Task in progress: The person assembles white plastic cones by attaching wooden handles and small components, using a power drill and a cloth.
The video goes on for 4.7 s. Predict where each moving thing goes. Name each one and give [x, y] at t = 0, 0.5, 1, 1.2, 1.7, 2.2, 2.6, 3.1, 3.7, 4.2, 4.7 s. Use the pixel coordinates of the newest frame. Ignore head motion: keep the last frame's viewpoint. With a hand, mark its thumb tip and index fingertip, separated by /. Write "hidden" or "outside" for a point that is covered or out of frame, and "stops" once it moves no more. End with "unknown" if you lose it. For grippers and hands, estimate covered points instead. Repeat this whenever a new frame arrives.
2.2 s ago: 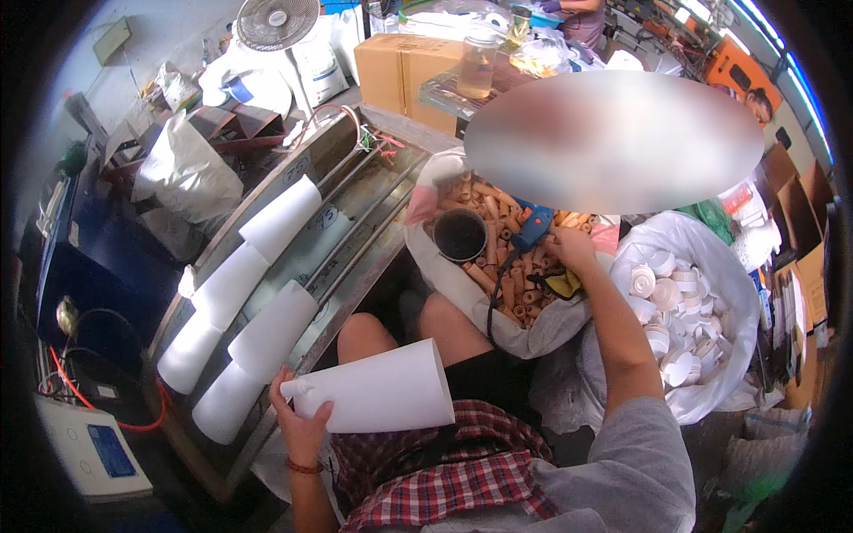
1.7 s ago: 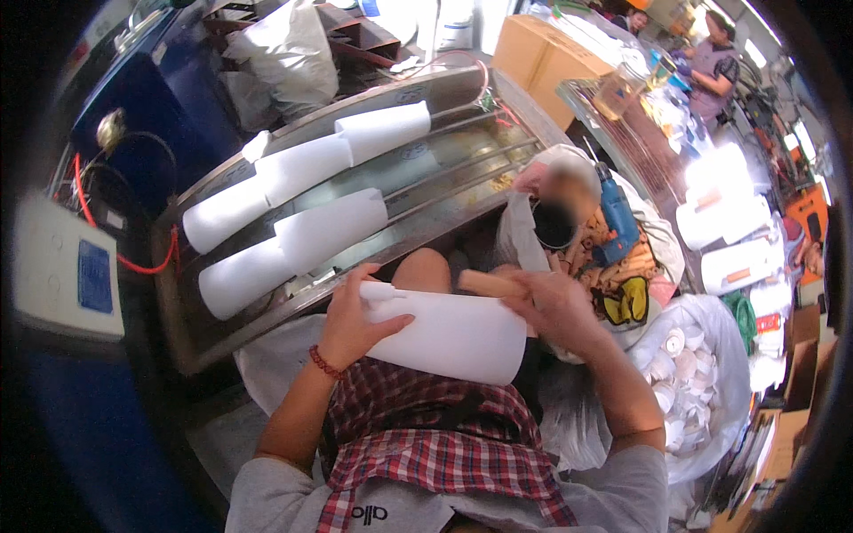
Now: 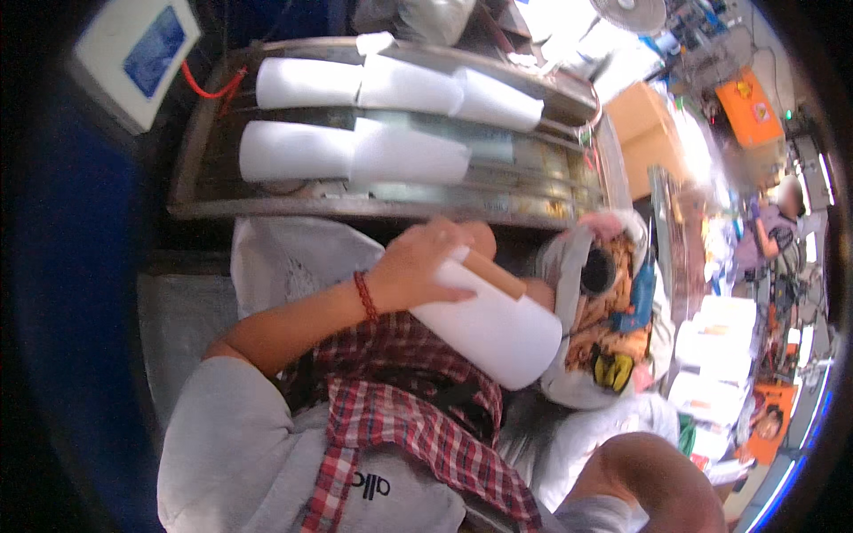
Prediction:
white plastic cone-shaped jug: [490, 324] [499, 339] [496, 328] [487, 298] [514, 198] [531, 185] [511, 177] [508, 172] [500, 173] [500, 190] [497, 185]
wooden handle: [490, 273] [499, 291] [472, 270] [463, 223] [463, 222] [464, 222] [449, 225] [445, 222] [436, 221] stops
white plastic lid: hidden hidden hidden hidden [609, 496] [591, 272] [576, 261] [566, 261] [559, 252] [551, 254] [533, 251]
left hand: [467, 292]/[467, 240] [485, 313]/[480, 273] [486, 286]/[482, 263] [482, 249]/[473, 236] [465, 187]/[479, 197] [492, 222]/[496, 229] [477, 221]/[480, 223] [473, 221]/[469, 216] [468, 219]/[473, 221] [459, 221]/[466, 222] [458, 222]/[460, 223]

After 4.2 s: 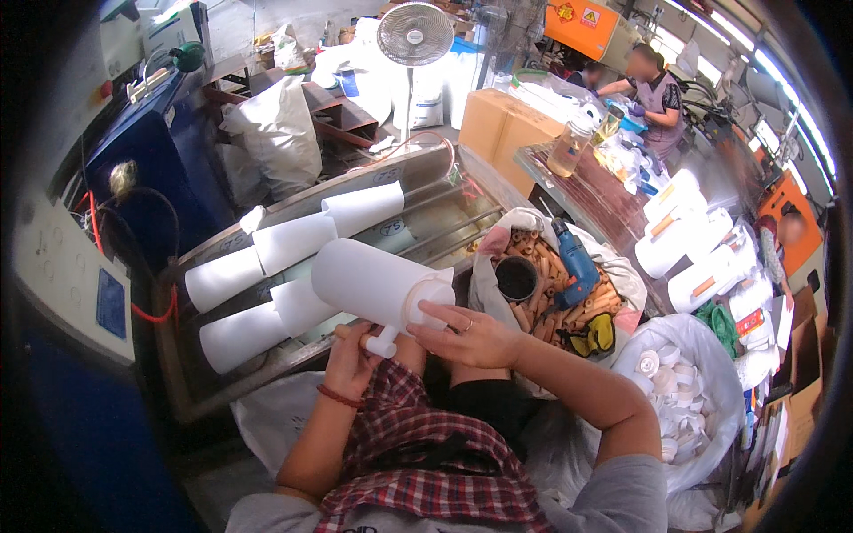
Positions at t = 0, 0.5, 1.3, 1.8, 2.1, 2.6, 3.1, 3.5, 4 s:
white plastic cone-shaped jug: [376, 285] [370, 284] [386, 283] [422, 402] [431, 392] stops
wooden handle: [350, 334] [350, 338] [340, 329] [413, 363] [415, 355] stops
white plastic lid: [431, 305] [431, 308] [418, 374] hidden hidden hidden hidden hidden hidden
blue power drill: [576, 263] [576, 263] [576, 263] [578, 262] [580, 263] [606, 274] [550, 337] [535, 346] [534, 344]
left hand: [365, 324]/[372, 321] [363, 325]/[367, 325] [350, 313]/[351, 309] [427, 363]/[428, 360] [491, 290]/[494, 283] [514, 277]/[511, 274] [419, 280]/[420, 283] [420, 291]/[421, 291] [424, 289]/[425, 290]
right hand: [448, 348]/[421, 333] [454, 289]/[448, 258] [456, 360]/[435, 376] [594, 289]/[574, 290] [592, 274]/[573, 273] [612, 297]/[596, 293] [571, 366]/[551, 365] [558, 375]/[538, 376] [557, 373]/[539, 372]

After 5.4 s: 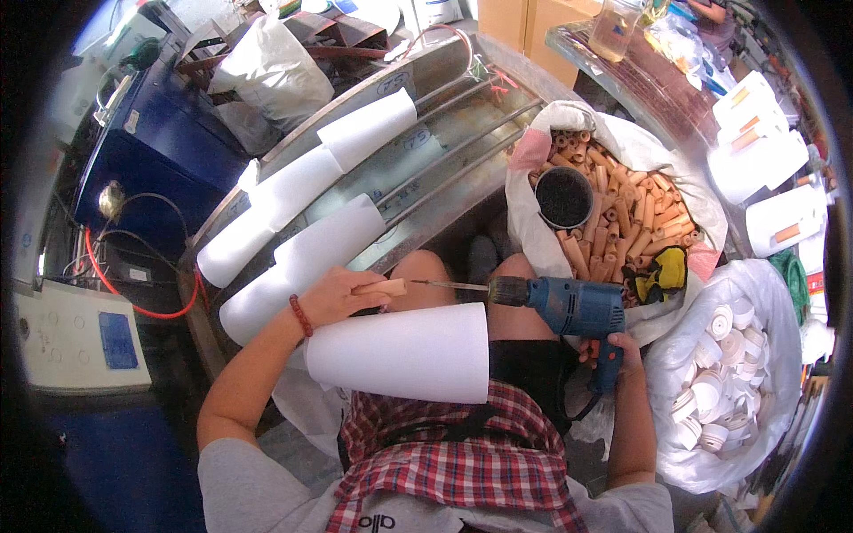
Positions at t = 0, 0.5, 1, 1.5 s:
white plastic cone-shaped jug: [400, 352] [404, 350] [415, 360] [433, 363]
wooden handle: [381, 288] [385, 286] [397, 296] [406, 305]
left hand: [386, 299]/[387, 285] [390, 299]/[393, 283] [400, 314]/[406, 287] [410, 324]/[411, 292]

